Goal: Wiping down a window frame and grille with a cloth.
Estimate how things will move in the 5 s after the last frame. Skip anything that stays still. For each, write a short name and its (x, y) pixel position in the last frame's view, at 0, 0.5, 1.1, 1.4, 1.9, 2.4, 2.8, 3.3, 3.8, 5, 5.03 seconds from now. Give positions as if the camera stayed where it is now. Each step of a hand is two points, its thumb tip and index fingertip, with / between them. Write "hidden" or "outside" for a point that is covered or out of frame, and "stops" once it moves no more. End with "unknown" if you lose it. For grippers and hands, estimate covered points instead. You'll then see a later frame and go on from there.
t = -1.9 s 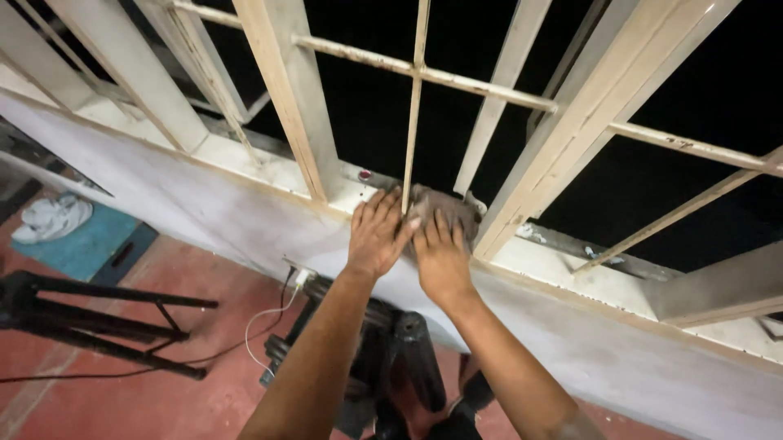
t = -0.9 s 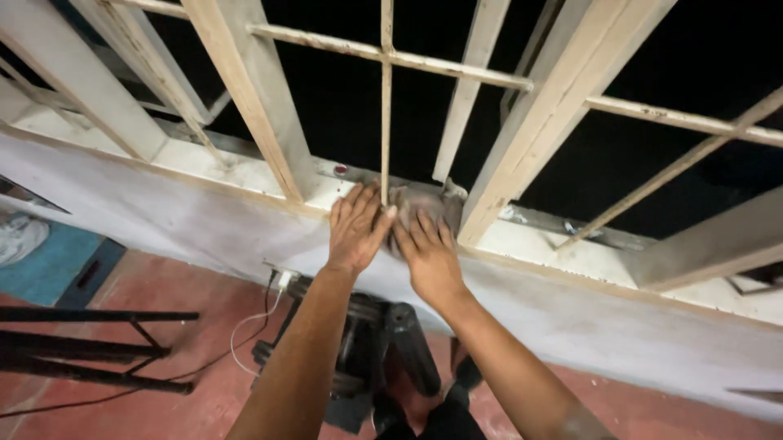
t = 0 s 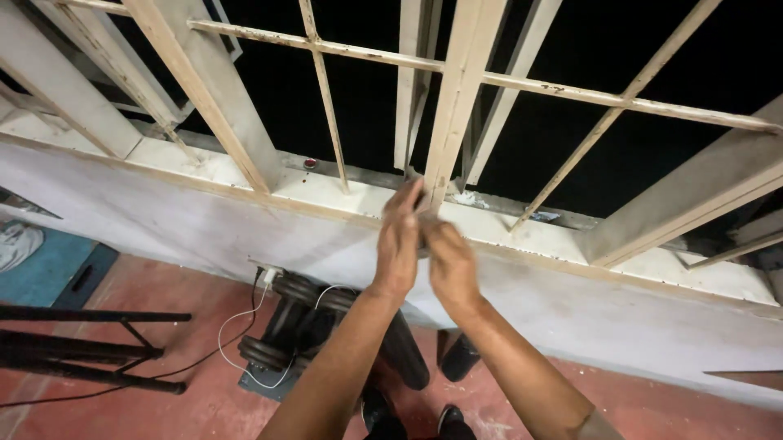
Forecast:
brown tiger-striped cloth: (422, 214) (447, 203) (452, 198) (459, 201) (462, 197) (528, 226) (517, 219) (518, 227) (520, 225) (649, 271) (664, 261)
left hand: (408, 215)/(416, 180) (450, 197)/(408, 166) (449, 230)/(416, 203) (483, 240)/(469, 205) (481, 207)/(462, 178) (474, 209)/(468, 203) (464, 212)/(466, 197) (454, 207)/(456, 179) (463, 207)/(462, 191) (619, 278)/(590, 225) (622, 272)/(593, 218)
right hand: (430, 250)/(416, 241) (440, 250)/(437, 217) (426, 236)/(435, 201) (438, 246)/(442, 208) (444, 227)/(451, 196) (533, 261)/(535, 224) (467, 259)/(484, 204) (483, 263)/(491, 216) (483, 265)/(491, 221) (688, 273)/(689, 249) (687, 274)/(701, 242)

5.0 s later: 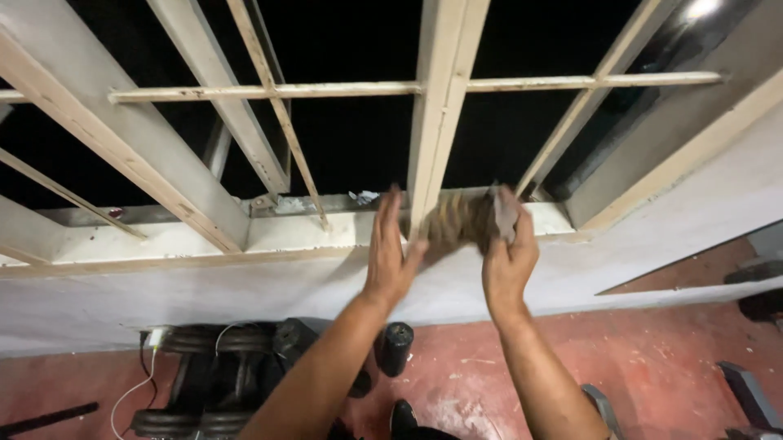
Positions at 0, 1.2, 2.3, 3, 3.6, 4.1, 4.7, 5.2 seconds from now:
brown tiger-striped cloth: (470, 220) (474, 212) (526, 213) (537, 211) (541, 202) (546, 202) (544, 202) (542, 207)
left hand: (426, 243)/(397, 196) (445, 221)/(414, 183) (514, 227)/(486, 178) (511, 205)/(492, 179) (509, 203)/(495, 181) (507, 196)/(493, 176) (502, 195)/(483, 186) (516, 198)/(495, 181)
right hand: (490, 227)/(494, 194) (446, 246)/(444, 219) (482, 239)/(491, 195) (524, 237)/(519, 203) (515, 229)/(517, 194) (516, 227)/(513, 195) (526, 230)/(517, 203) (526, 237)/(524, 213)

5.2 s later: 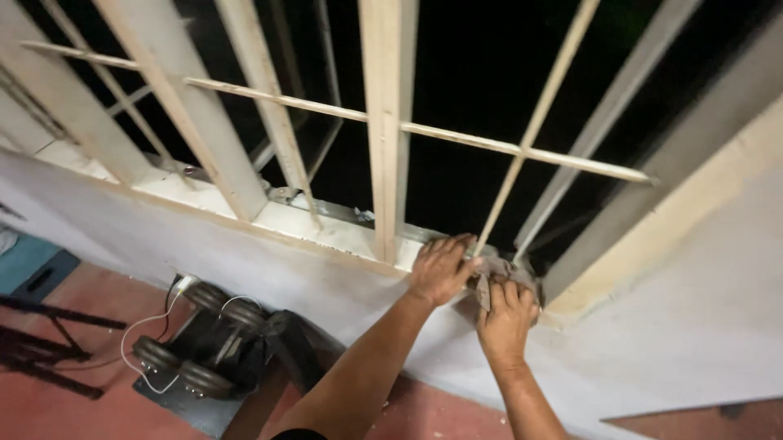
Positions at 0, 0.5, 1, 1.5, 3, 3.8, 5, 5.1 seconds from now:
brown tiger-striped cloth: (505, 276) (449, 243) (368, 161) (372, 152) (391, 232) (389, 247) (171, 317) (155, 313)
left hand: (481, 259)/(471, 240) (376, 211)/(350, 181) (328, 138)/(352, 128) (328, 138)/(354, 124) (353, 160)/(366, 140) (352, 174)/(352, 146) (141, 300)/(171, 285) (124, 299)/(146, 280)
right hand: (484, 300)/(487, 276) (450, 246)/(449, 223) (354, 186)/(371, 156) (371, 159)/(370, 140) (393, 242)/(396, 214) (388, 259)/(389, 254) (146, 313)/(146, 285) (153, 281)/(153, 256)

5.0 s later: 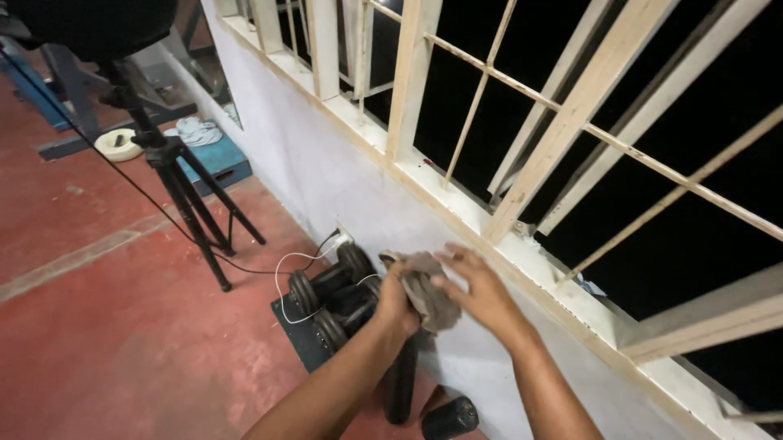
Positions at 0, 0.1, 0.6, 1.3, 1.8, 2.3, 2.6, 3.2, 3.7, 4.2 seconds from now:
brown tiger-striped cloth: (422, 288) (412, 278) (406, 253) (394, 193) outside (490, 14) outside (469, 62) (456, 63) (429, 100)
left hand: (407, 262)/(432, 260) (397, 255)/(414, 246) (388, 237)/(401, 234) (388, 185)/(414, 180) outside (490, 51)/(505, 3) outside (469, 84)/(483, 53) (464, 89)/(465, 47) (433, 109)/(433, 89)
right hand: (435, 282)/(435, 256) (440, 255)/(441, 232) (448, 257)/(451, 214) (461, 244)/(458, 211) (522, 78)/(542, 39) (600, 27)/outside (600, 30)/outside (604, 49)/(650, 19) (583, 41)/(622, 6) (457, 53)/(491, 19)

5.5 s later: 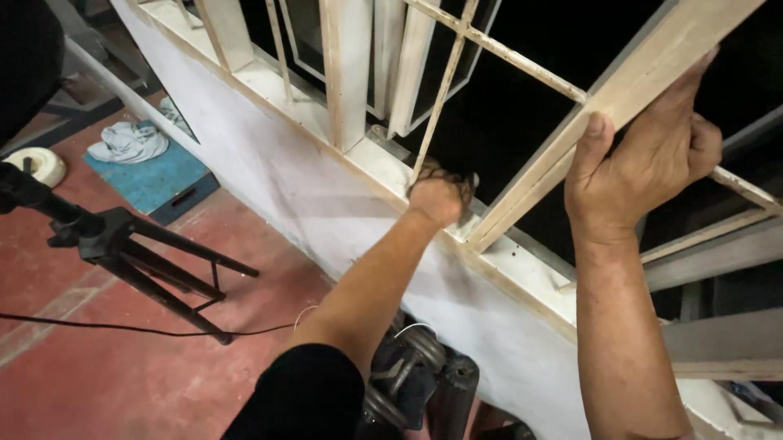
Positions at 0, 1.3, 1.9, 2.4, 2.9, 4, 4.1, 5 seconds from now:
brown tiger-striped cloth: (445, 186) (446, 197) (408, 215) (367, 171) (371, 168) (368, 172) (368, 179) (368, 199)
left hand: (463, 192)/(455, 195) (468, 209)/(466, 192) (399, 229)/(403, 232) (407, 213)/(403, 176) (421, 224)/(405, 176) (395, 192)/(387, 167) (395, 199)/(392, 175) (398, 214)/(401, 196)
right hand: (598, 124)/(705, 67) (607, 126)/(705, 81) (431, 209)/(439, 171) (404, 234)/(416, 184) (412, 232)/(419, 184) (403, 231)/(420, 185) (406, 230)/(420, 186) (409, 217)/(421, 188)

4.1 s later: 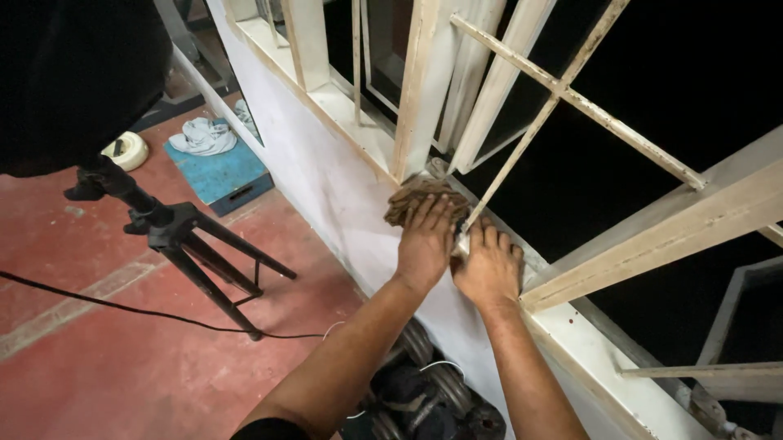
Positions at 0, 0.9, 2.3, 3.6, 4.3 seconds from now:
brown tiger-striped cloth: (426, 204) (423, 224) outside outside outside
left hand: (451, 228)/(450, 203) (453, 244)/(458, 226) outside outside outside
right hand: (457, 261)/(478, 218) (461, 247)/(477, 220) outside outside outside

